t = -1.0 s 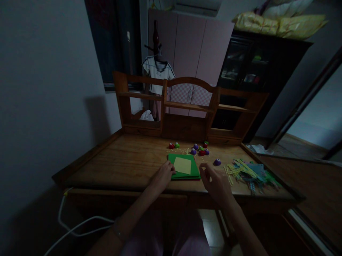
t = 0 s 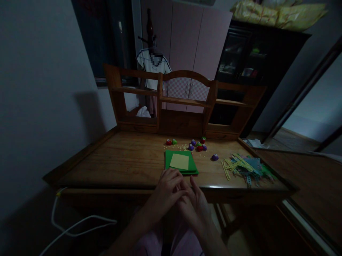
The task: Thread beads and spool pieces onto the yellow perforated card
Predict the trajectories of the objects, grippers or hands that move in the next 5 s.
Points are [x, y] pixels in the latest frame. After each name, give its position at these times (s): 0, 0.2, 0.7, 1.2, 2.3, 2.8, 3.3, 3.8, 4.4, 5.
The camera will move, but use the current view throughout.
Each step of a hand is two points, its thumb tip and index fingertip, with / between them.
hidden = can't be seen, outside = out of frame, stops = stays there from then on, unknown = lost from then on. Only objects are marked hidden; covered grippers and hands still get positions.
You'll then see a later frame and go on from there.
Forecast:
yellow square paper card: [180, 161] [180, 161] [180, 161] [180, 161] [181, 156] [204, 181] [215, 174] [230, 172] [228, 172] [224, 167]
small purple craft punch: [214, 157] [214, 157] [214, 157] [214, 157] [214, 157] [214, 157] [214, 157] [214, 157] [216, 156] [183, 132]
left hand: [189, 189]/[187, 191] [189, 188]/[190, 188] [169, 190]/[169, 193] [165, 197]/[166, 200] [170, 165]/[175, 160] [177, 182]/[178, 168] [170, 175]/[174, 172] [182, 161]/[183, 159] [217, 160]/[217, 154] [184, 126]/[185, 132]
right hand: [190, 177]/[179, 173] [189, 177]/[181, 175] [235, 156]/[218, 147] unknown

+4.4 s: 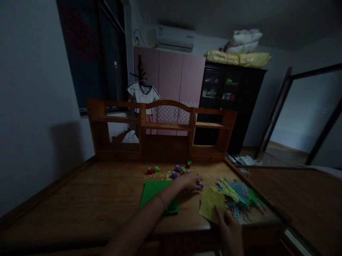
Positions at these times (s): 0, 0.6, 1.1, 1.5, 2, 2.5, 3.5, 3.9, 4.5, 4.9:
yellow square paper card: [212, 206] [205, 198] [160, 160] [162, 160] [165, 159] [166, 159] [160, 164] [170, 159] [163, 163] [162, 163]
small purple craft punch: [200, 184] [161, 159] [146, 164] [147, 162] [148, 161] [146, 162] [145, 164] [148, 163] [153, 161] [153, 161]
left hand: [200, 190]/[201, 182] [163, 154]/[165, 159] [142, 157]/[147, 168] [143, 156]/[150, 164] [147, 155]/[151, 163] [144, 156]/[149, 165] [152, 163]/[149, 161] [151, 161]/[152, 159] [153, 164]/[154, 159] [153, 164]/[154, 160]
right hand: [216, 210]/[216, 213] [208, 200]/[209, 206] [165, 161]/[166, 167] [167, 163]/[167, 168] [170, 162]/[170, 165] [170, 162]/[172, 165] [165, 168]/[165, 167] [173, 163]/[173, 163] [167, 165]/[167, 166] [167, 165]/[168, 168]

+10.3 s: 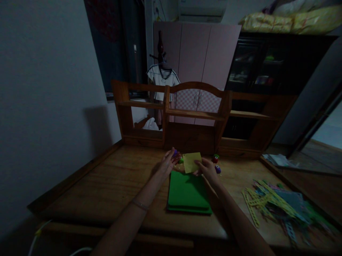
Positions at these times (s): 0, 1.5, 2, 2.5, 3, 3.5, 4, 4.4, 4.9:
small purple craft punch: [175, 154] [182, 155] [183, 155] [183, 157] [182, 157] [181, 157] [182, 157] [183, 158] [176, 153]
left hand: [174, 151]/[175, 151] [185, 160]/[184, 153] [186, 160]/[185, 152] [187, 161]/[186, 155] [187, 161]/[185, 156] [186, 160]/[185, 156] [186, 160]/[185, 156] [188, 161]/[187, 157] [175, 151]/[176, 151]

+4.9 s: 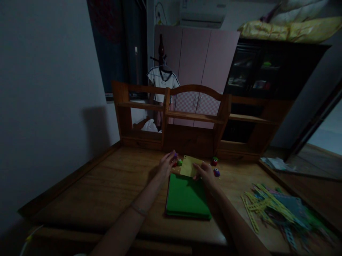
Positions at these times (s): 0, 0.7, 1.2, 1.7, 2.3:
small purple craft punch: [175, 155] [168, 158] [168, 156] [164, 156] [163, 158]
left hand: [175, 154]/[176, 153] [164, 151]/[170, 160] [162, 150]/[172, 156] [161, 150]/[167, 157] [170, 157]/[167, 157]
right hand: [195, 165]/[195, 166] [196, 163]/[196, 167] [198, 163]/[198, 167] [200, 163]/[198, 166] [202, 161]/[200, 166]

